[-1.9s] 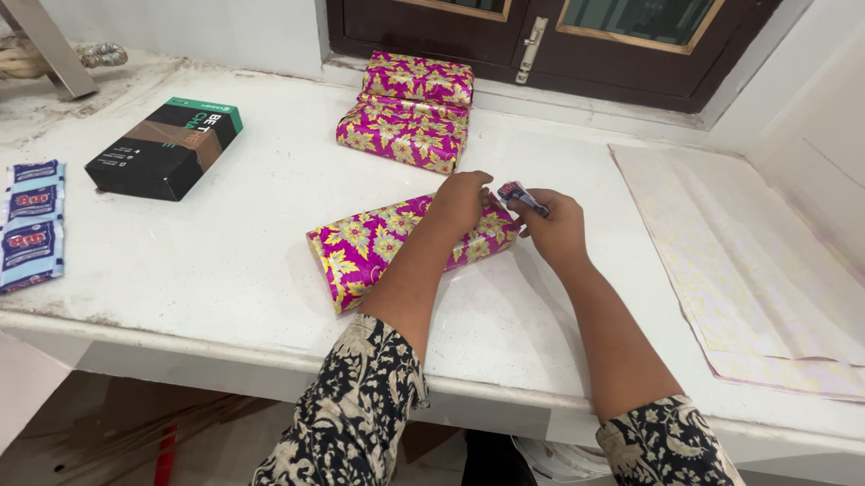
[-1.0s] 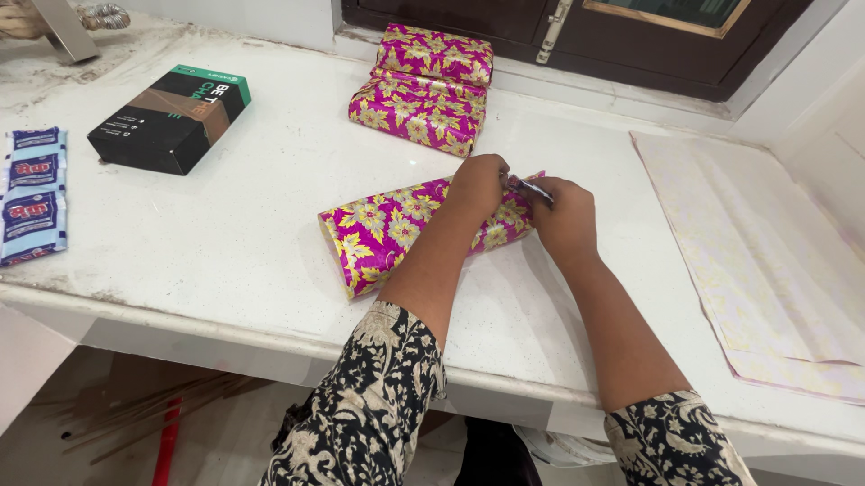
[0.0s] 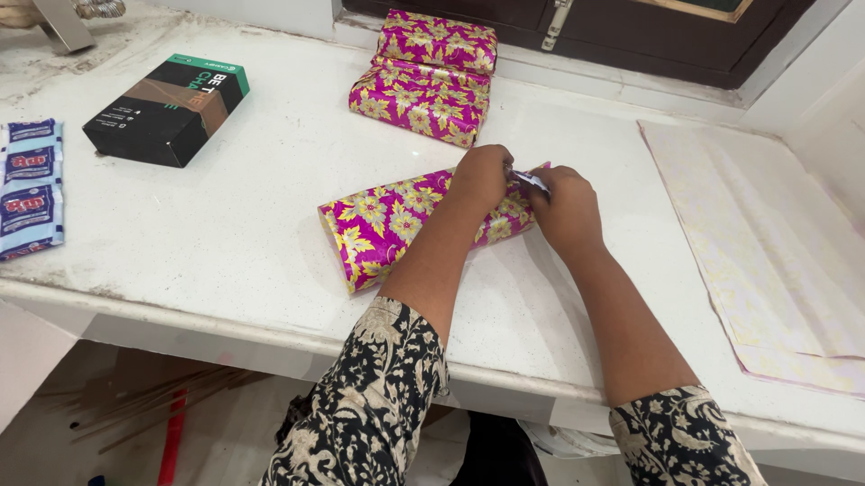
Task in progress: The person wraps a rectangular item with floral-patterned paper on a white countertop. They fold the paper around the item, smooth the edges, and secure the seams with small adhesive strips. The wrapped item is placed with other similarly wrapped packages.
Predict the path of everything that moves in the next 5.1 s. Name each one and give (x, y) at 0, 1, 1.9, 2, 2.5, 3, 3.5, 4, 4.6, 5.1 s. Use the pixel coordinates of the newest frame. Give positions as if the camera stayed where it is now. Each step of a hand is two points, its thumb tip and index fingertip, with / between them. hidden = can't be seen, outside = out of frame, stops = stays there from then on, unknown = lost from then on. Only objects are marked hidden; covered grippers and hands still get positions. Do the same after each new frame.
small blue adhesive sachet: (528, 181) (603, 199) stops
left hand: (506, 169)/(508, 162) (509, 176)/(507, 165) (507, 167)/(510, 164) (507, 166)/(510, 161) (507, 167)/(511, 161) (515, 172)/(517, 174) (520, 174)/(532, 175) (520, 203)/(532, 179) (517, 184)/(519, 165) (504, 185)/(504, 169)
right hand: (537, 195)/(530, 177) (543, 188)/(552, 195) (531, 187)/(535, 156) (538, 188)/(530, 160) (532, 180)/(533, 172) stops

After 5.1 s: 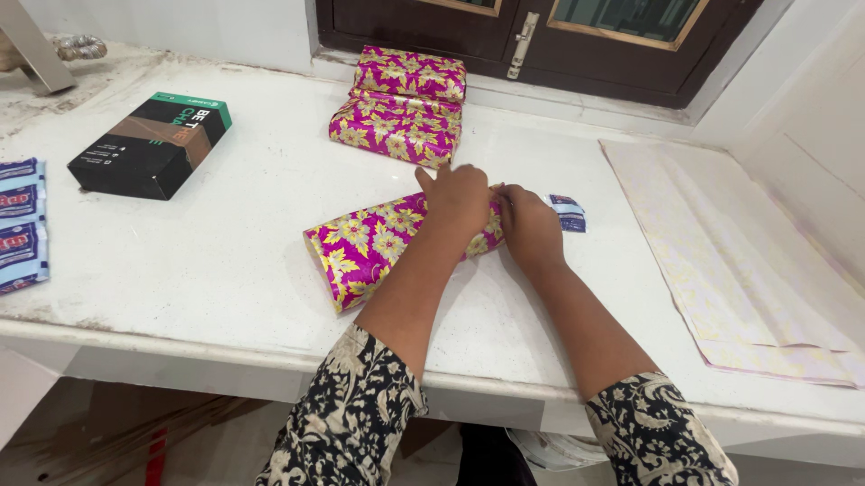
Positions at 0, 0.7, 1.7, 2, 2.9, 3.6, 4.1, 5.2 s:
left hand: (478, 203)/(477, 189) (475, 199)/(479, 175) (479, 207)/(483, 201) (485, 202)/(479, 203) (477, 210)/(482, 203) (480, 194)/(470, 190) (480, 201)/(479, 205) (504, 206)/(501, 209)
right hand: (502, 200)/(502, 192) (504, 209)/(507, 197) (514, 216)/(508, 199) (514, 218)/(511, 199) (505, 224)/(512, 201) (504, 219)/(511, 203) (514, 216)/(520, 196) (514, 213)/(522, 198)

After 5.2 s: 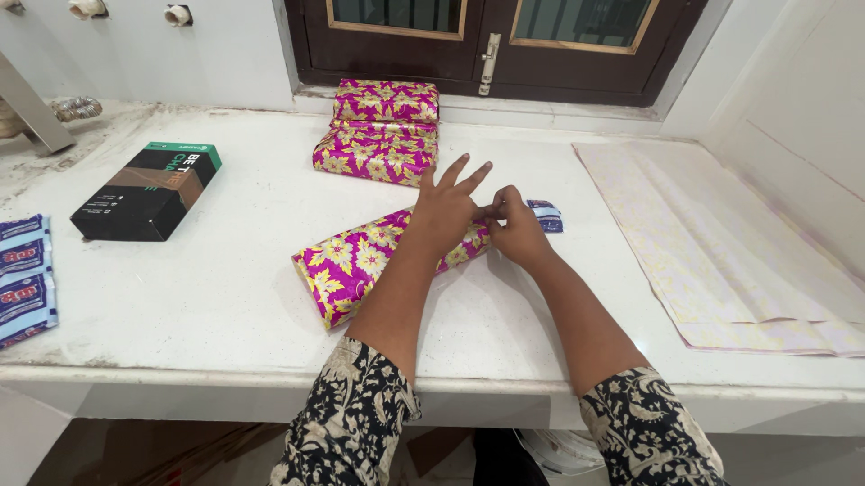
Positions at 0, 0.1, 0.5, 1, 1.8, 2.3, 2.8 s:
left hand: (479, 215)/(477, 217) (474, 222)/(476, 224) (452, 219)/(454, 225) (442, 213)/(448, 212) (451, 210)/(465, 204) (462, 219)/(467, 225) (463, 221)/(468, 224)
right hand: (491, 220)/(497, 205) (491, 218)/(499, 205) (528, 208)/(528, 192) (504, 209)/(504, 186) (492, 215)/(497, 218) (533, 238)/(568, 237) (526, 230)/(553, 223)

